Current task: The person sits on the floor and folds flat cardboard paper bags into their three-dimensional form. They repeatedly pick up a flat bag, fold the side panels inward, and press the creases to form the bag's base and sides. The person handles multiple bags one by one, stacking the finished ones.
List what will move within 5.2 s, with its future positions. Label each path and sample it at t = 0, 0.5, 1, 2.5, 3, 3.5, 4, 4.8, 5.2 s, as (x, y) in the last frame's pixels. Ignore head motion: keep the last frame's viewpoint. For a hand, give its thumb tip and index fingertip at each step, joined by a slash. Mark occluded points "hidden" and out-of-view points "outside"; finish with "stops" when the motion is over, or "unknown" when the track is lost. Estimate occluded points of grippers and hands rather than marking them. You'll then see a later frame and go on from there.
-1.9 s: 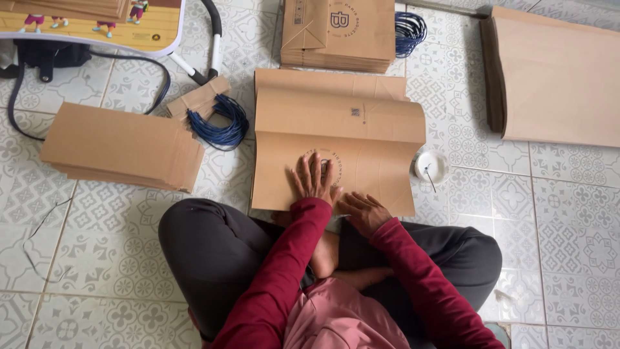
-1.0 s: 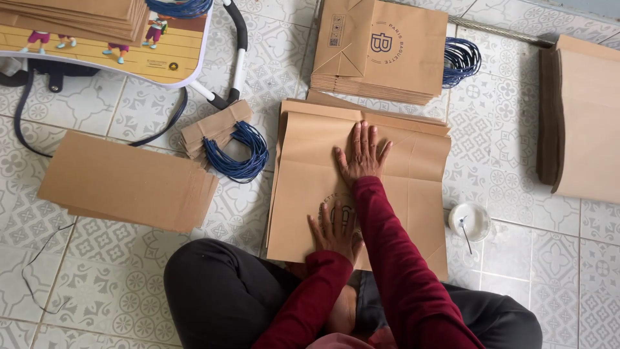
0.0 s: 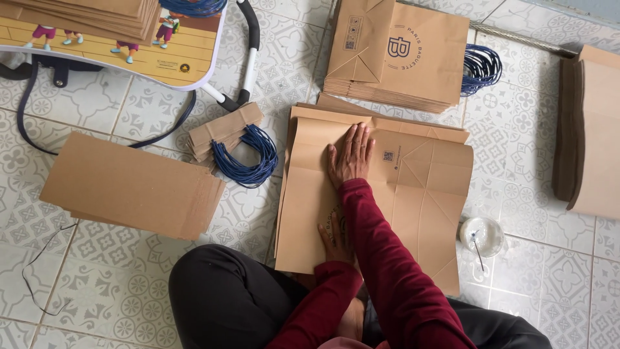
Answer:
brown Paris Baguette paper bag without handles: (373, 206) (385, 202) (379, 206) (368, 205) (369, 204) (369, 206) (370, 203) (361, 200) (372, 211)
left hand: (362, 256)/(360, 226) (356, 256)/(350, 223) (365, 255)/(357, 223) (363, 146)/(364, 124) (363, 148)/(365, 126) (363, 149)/(364, 127) (362, 148)/(363, 126) (371, 254)/(359, 222) (368, 254)/(362, 225)
right hand: (329, 146)/(353, 124) (286, 146)/(297, 122) (321, 144)/(331, 123) (369, 150)/(378, 130) (422, 157)/(433, 142) (421, 152)/(442, 142) (377, 146)/(383, 130) (385, 148)/(391, 128) (397, 145)/(393, 134)

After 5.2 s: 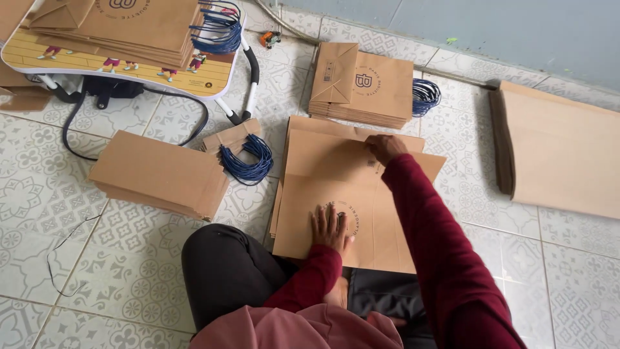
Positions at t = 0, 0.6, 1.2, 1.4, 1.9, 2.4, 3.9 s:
brown Paris Baguette paper bag without handles: (354, 202) (431, 159) (364, 199) (351, 209) (355, 207) (360, 202) (357, 171)
left hand: (353, 237)/(346, 213) (332, 221)/(333, 184) (298, 229)/(310, 222) (271, 229)/(300, 222) (280, 234)/(297, 214) (288, 227)/(287, 193) (356, 210)/(348, 209)
right hand: (370, 148)/(366, 140) (569, 195)/(579, 181) (446, 234)/(435, 224) (445, 236)/(423, 225) (456, 251)/(427, 227) (429, 256)/(441, 216) (364, 230)/(346, 206)

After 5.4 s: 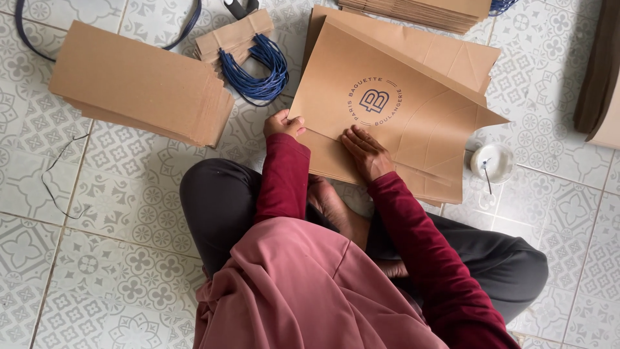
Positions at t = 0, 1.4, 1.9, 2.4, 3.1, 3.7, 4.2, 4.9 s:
left hand: (302, 119)/(294, 112) (298, 119)/(292, 111) (297, 119)/(293, 110) (304, 118)/(303, 99) (339, 133)/(338, 105) (300, 114)/(294, 111) (298, 117)/(296, 111) (315, 129)/(301, 110)
right hand: (350, 146)/(341, 137) (355, 147)/(342, 141) (355, 147)/(342, 141) (352, 147)/(341, 141) (354, 147)/(341, 140) (355, 148)/(344, 142) (348, 135)/(334, 119) (317, 134)/(303, 104)

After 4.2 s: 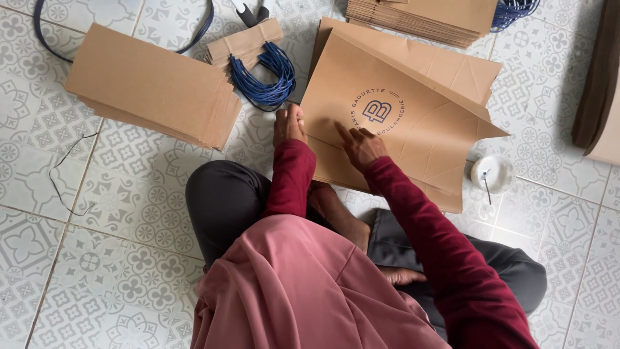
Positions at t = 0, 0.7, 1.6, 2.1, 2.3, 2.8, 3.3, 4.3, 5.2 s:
left hand: (299, 123)/(298, 117) (316, 135)/(303, 116) (316, 136)/(298, 112) (315, 139)/(302, 110) (321, 134)/(329, 113) (321, 135)/(328, 115) (364, 158)/(328, 120) (362, 157)/(327, 120) (378, 163)/(352, 127)
right hand: (348, 142)/(335, 126) (318, 140)/(305, 110) (337, 139)/(324, 116) (351, 155)/(356, 133) (366, 167)/(367, 144) (390, 172)/(385, 170) (384, 168)/(381, 170) (383, 171)/(385, 152) (404, 183)/(401, 180)

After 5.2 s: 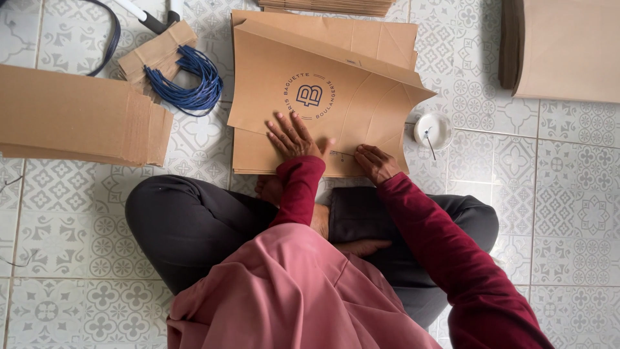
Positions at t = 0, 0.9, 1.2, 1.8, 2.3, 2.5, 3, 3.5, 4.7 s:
brown Paris Baguette paper bag without handles: (326, 98) (325, 98) (325, 99) (327, 101) (325, 101) (325, 102) (321, 104) (322, 104) (318, 110)
left hand: (328, 144)/(292, 114) (335, 151)/(290, 115) (332, 151)/(291, 115) (323, 137)/(293, 119) (328, 150)/(291, 117) (321, 148)/(290, 118) (297, 153)/(276, 129) (323, 123)/(299, 89) (312, 128)/(296, 99)
right hand: (357, 157)/(354, 155) (342, 144)/(343, 128) (374, 154)/(378, 141) (314, 146)/(317, 125) (363, 173)/(363, 158) (364, 172)/(366, 158) (332, 157)/(327, 140) (322, 155)/(313, 142) (294, 69)/(292, 54)

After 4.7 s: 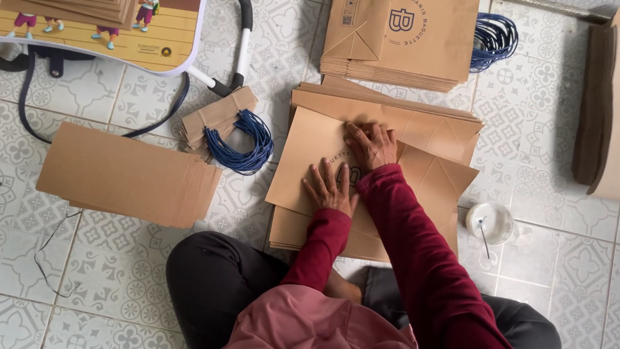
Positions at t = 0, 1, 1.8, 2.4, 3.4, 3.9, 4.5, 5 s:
brown Paris Baguette paper bag without handles: (366, 181) (366, 180) (363, 181) (362, 182) (368, 189) (368, 186) (359, 196) (447, 234)
left hand: (356, 195)/(345, 165) (343, 150)/(324, 126) (336, 147)/(306, 124) (332, 148)/(321, 124) (320, 153)/(305, 131) (383, 241)/(384, 211) (384, 261)/(374, 225) (427, 318)/(422, 239)
right hand: (348, 139)/(349, 125) (348, 142)/(346, 126) (372, 177)/(383, 151) (394, 170)/(414, 152) (392, 206)/(414, 184) (388, 213)/(401, 190) (426, 226)/(445, 209) (528, 285)/outside

